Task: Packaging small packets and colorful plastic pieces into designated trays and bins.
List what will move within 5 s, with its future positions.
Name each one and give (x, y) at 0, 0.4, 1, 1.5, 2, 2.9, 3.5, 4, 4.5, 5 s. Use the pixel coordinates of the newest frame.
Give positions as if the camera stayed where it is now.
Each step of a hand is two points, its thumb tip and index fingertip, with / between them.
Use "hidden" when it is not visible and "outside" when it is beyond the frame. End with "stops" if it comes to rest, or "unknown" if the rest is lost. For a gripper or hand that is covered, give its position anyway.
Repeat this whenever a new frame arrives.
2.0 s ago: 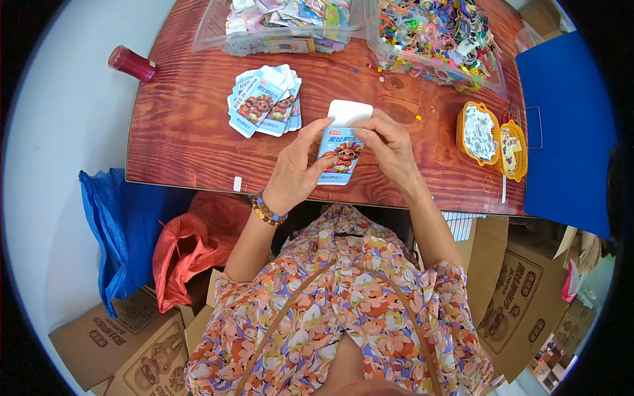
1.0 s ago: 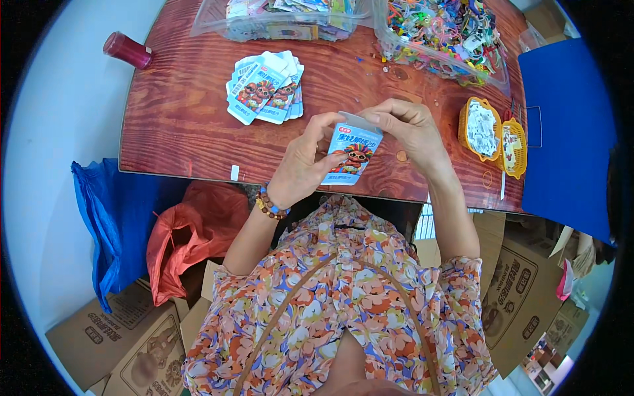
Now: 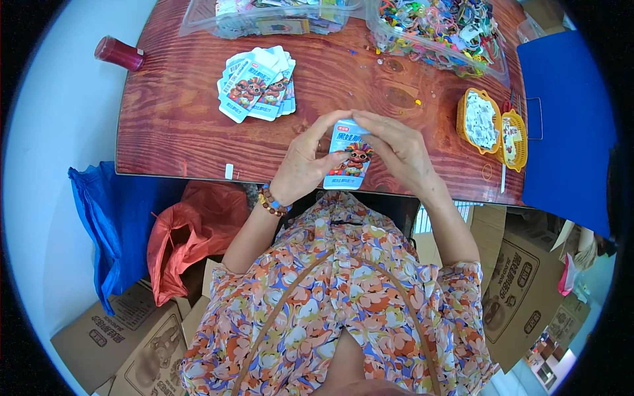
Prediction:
blue cartoon box: (348, 155) (350, 158) (375, 126) (264, 111) (287, 110) (343, 104) (351, 104) (341, 108) (346, 93) (350, 88)
green and blue card packet: hidden hidden hidden outside outside (351, 93) (353, 96) (343, 100) (348, 88) (352, 81)
left hand: (349, 156)/(345, 111) (353, 157)/(351, 119) (341, 143)/(317, 99) (301, 129)/(263, 91) (308, 131)/(273, 98) (348, 123)/(324, 80) (348, 124)/(333, 83) (346, 129)/(324, 89) (356, 118)/(332, 76) (358, 113)/(335, 68)
right hand: (367, 139)/(358, 117) (375, 141)/(371, 125) (388, 115)/(380, 107) (316, 3)/(319, 1) outside (369, 98)/(369, 91) (384, 83)/(379, 67) (410, 20)/(408, 18) (405, 21)/(409, 19) (405, 30)/(408, 25)

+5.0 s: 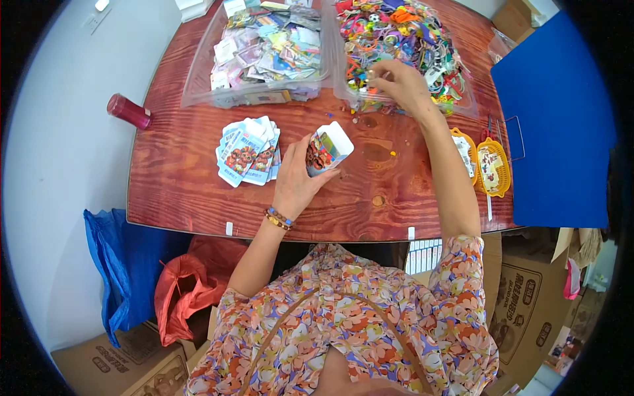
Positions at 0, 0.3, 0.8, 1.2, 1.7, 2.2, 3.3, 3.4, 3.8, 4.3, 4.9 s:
blue cartoon box: (327, 150) (334, 152) (333, 157) (336, 159) (340, 161) (341, 163) (334, 158) (341, 158) (345, 167) (352, 179) (361, 181)
green and blue card packet: (328, 145) (331, 147) (335, 152) (337, 153) (342, 156) (341, 159) (334, 154) (342, 155) (345, 163) (355, 174) (363, 177)
pink plastic loop trinket: hidden hidden hidden (406, 66) (399, 82) (390, 98) hidden hidden hidden hidden hidden
light blue plastic trinket: hidden hidden hidden hidden hidden hidden (375, 101) (356, 143) hidden hidden hidden
left hand: (336, 172)/(312, 134) (342, 173)/(321, 135) (339, 180)/(319, 142) (340, 180)/(321, 141) (346, 181)/(327, 140) (348, 186)/(330, 142) (341, 180)/(320, 144) (345, 179)/(325, 142) (353, 190)/(334, 155) (359, 201)/(343, 165) (362, 202)/(352, 163)
right hand: (371, 88)/(374, 82) (347, 147)/(337, 134) (371, 106)/(369, 99) (412, 54)/(412, 53) (402, 65)/(399, 67) (399, 83)/(394, 85) (387, 102)/(387, 103) (371, 140)/(371, 140) (390, 150)/(389, 142) (454, 158)/(459, 158) (462, 154)/(460, 154)

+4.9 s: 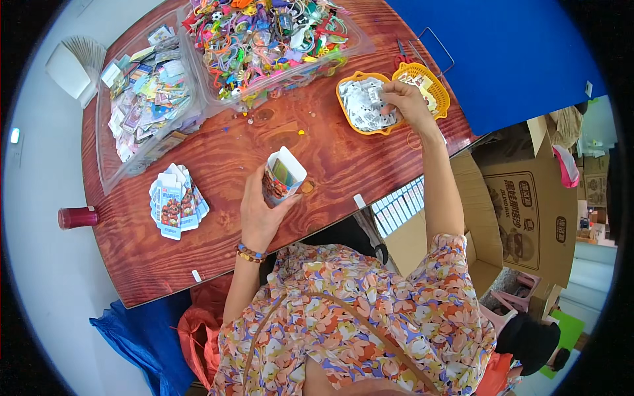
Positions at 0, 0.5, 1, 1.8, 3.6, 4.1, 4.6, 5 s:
blue cartoon box: (282, 177) (289, 180) (290, 181) (293, 181) (286, 173) (281, 174) (260, 170) (266, 180)
green and blue card packet: (282, 172) (289, 175) (290, 176) (293, 177) (286, 167) (274, 164) (262, 161) (259, 163)
small white sachet: hidden hidden (381, 96) (376, 105) hidden (280, 155) hidden hidden
small pale yellow sticker: hidden hidden hidden hidden (427, 93) (279, 162) hidden hidden
right hand: (380, 94)/(378, 95) (375, 102)/(372, 92) (381, 98)/(380, 97) (375, 106)/(376, 103) (420, 95)/(426, 96) (288, 159)/(287, 148) (276, 185)/(268, 162) (280, 173)/(272, 160)

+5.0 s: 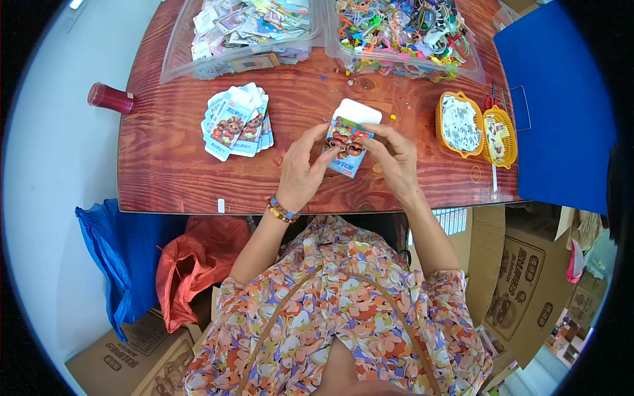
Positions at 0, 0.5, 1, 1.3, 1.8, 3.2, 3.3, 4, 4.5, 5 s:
blue cartoon box: (348, 144) (345, 157) (344, 176) (347, 180) (346, 184) (463, 243) (473, 241) hidden hidden hidden
blue cartoon box: (228, 127) (228, 127) (228, 127) (228, 127) (228, 127) (228, 127) (228, 127) (226, 125) (245, 118) (305, 158)
green and blue card packet: (349, 124) (345, 138) hidden hidden hidden hidden hidden hidden hidden hidden
left hand: (341, 157)/(325, 124) (333, 166)/(330, 134) (335, 174)/(330, 153) (339, 180)/(334, 158) (340, 181)/(327, 152) (385, 219)/(396, 188) (375, 214)/(387, 185) (229, 132)/(203, 115) (234, 123)/(218, 117) (313, 183)/(285, 135)
right hand: (364, 143)/(362, 127) (365, 150)/(362, 139) (359, 157)/(354, 151) (357, 156)/(348, 148) (357, 167)/(347, 155) (469, 237)/(473, 233) (475, 234)/(480, 234) (471, 217)/(478, 213) (487, 172)/(488, 159) (320, 147)/(310, 130)

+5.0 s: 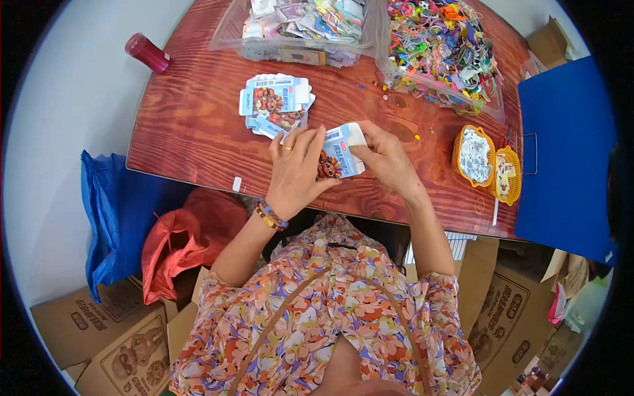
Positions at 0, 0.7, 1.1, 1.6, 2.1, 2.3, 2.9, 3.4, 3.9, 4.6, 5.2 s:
blue cartoon box: (336, 154) (345, 155) (350, 168) (355, 180) (353, 186) (352, 187) (353, 188) (360, 133) (266, 117) (291, 114) (329, 121)
purple cartoon card packet: hidden hidden hidden hidden hidden hidden hidden hidden (291, 19) (312, 6) (339, 101)
left hand: (336, 180)/(323, 129) (347, 161)/(329, 138) (342, 171)/(336, 137) (348, 178)/(346, 147) (349, 185)/(337, 149) (348, 184)/(334, 148) (351, 183)/(353, 152) (333, 156)/(303, 115) (292, 136)/(252, 98) (308, 134)/(274, 103) (341, 138)/(309, 94)
right hand: (352, 148)/(345, 131) (360, 155)/(368, 135) (368, 154)/(369, 144) (374, 147)/(371, 140) (371, 157)/(364, 153) (371, 161)/(362, 153) (374, 171)/(368, 155) (380, 120)/(373, 112) (297, 18)/(297, 7) outside (366, 102)/(367, 95)

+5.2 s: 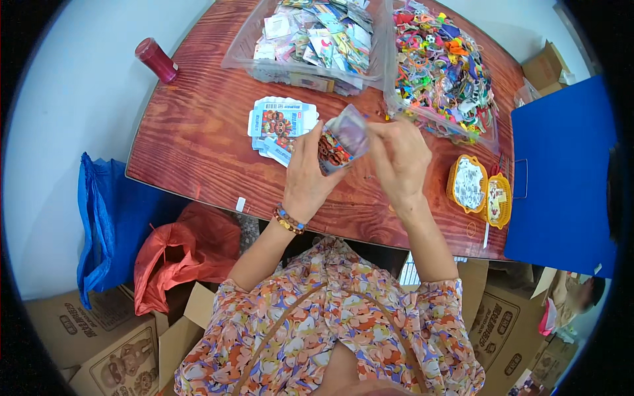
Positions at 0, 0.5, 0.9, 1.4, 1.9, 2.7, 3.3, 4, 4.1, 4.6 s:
blue cartoon box: (337, 148) (348, 150) (355, 157) (364, 147) (365, 148) (372, 149) (367, 159) (377, 166) (378, 168) (411, 195)
small colorful plastic trinket: hidden hidden (423, 81) (419, 96) (372, 145) hidden hidden hidden hidden hidden
pink trinket in clear wrapper: hidden hidden hidden hidden hidden (442, 112) (380, 151) (383, 155) hidden hidden
left hand: (346, 165)/(320, 121) (349, 171)/(336, 131) (355, 178)/(343, 137) (361, 170)/(349, 127) (364, 172)/(355, 125) (365, 171)/(356, 127) (365, 179)/(356, 137) (375, 185)/(368, 143) (381, 187)/(375, 145) (400, 214)/(411, 172)
right hand: (374, 134)/(377, 127) (359, 163)/(358, 147) (429, 80)/(426, 75) (426, 94)/(425, 91) (390, 154)/(386, 147) (448, 97)/(443, 102) (394, 154)/(394, 146) (393, 159)/(387, 149) (390, 160)/(387, 150) (484, 197)/(487, 198)

